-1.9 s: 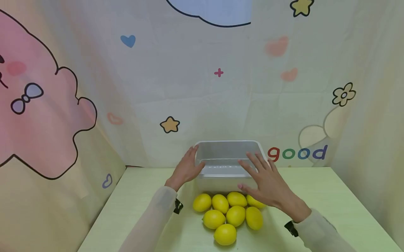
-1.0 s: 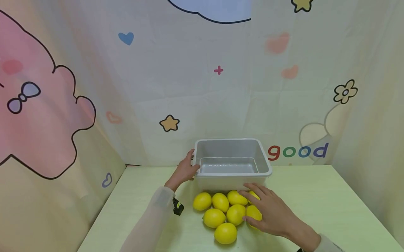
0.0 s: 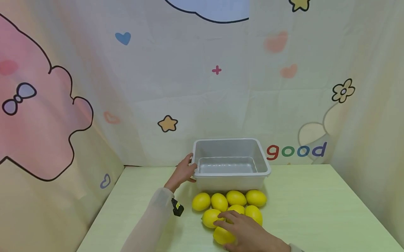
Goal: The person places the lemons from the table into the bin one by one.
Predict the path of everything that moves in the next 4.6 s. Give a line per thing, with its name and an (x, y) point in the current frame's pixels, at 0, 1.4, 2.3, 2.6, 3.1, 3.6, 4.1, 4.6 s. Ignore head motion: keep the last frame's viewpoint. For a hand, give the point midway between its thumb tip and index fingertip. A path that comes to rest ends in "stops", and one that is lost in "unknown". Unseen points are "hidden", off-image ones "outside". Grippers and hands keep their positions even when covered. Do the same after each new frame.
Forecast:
yellow lemon: (224, 235) (221, 243) (228, 213) (231, 192) (231, 173) (230, 157) (231, 147) (234, 142)
right hand: (219, 229) (213, 241) (220, 208) (222, 190) (224, 171) (224, 156) (227, 147) (230, 142)

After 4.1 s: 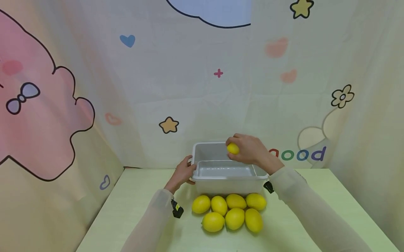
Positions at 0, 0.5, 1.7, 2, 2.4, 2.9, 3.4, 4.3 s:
yellow lemon: (235, 148) (241, 143) (240, 148) (246, 175) stops
right hand: (228, 149) (231, 145) (233, 150) (234, 150) (234, 148) (233, 149) (234, 159) (245, 186)

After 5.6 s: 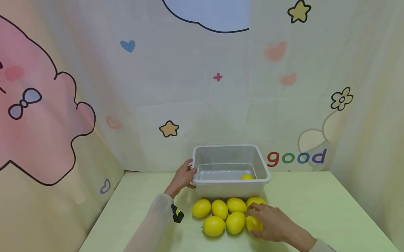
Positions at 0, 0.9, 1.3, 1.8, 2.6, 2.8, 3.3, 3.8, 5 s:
yellow lemon: (254, 225) (255, 225) (258, 230) (259, 232) (258, 210) (258, 201) (254, 178) (248, 159) (243, 145)
right hand: (246, 218) (249, 222) (250, 227) (251, 231) (250, 209) (250, 200) (245, 179) (241, 162) (238, 149)

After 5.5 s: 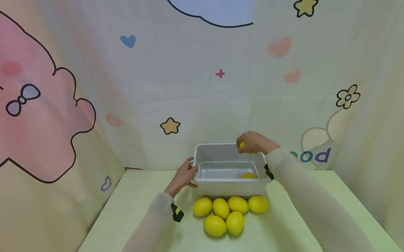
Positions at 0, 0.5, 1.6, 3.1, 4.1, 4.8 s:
yellow lemon: (246, 146) (245, 151) (215, 175) stops
right hand: (239, 148) (237, 152) (236, 152) (240, 157) (249, 180) (252, 197)

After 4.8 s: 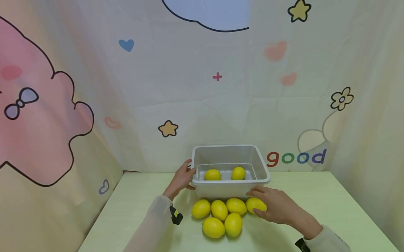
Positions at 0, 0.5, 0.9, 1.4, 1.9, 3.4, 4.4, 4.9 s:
yellow lemon: (256, 206) (256, 206) (256, 206) (255, 208) (256, 215) (256, 216) (255, 204) (256, 195)
right hand: (250, 198) (251, 203) (251, 203) (250, 204) (248, 211) (247, 213) (245, 201) (246, 194)

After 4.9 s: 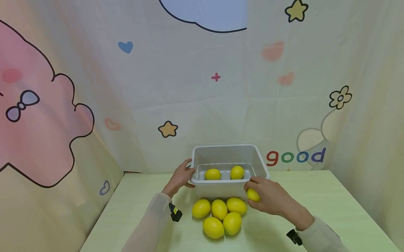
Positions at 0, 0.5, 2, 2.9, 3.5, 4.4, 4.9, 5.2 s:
yellow lemon: (255, 194) (254, 182) (240, 147) (239, 146) (243, 155) (244, 178) stops
right hand: (246, 193) (244, 182) (235, 150) (234, 150) (234, 157) stops

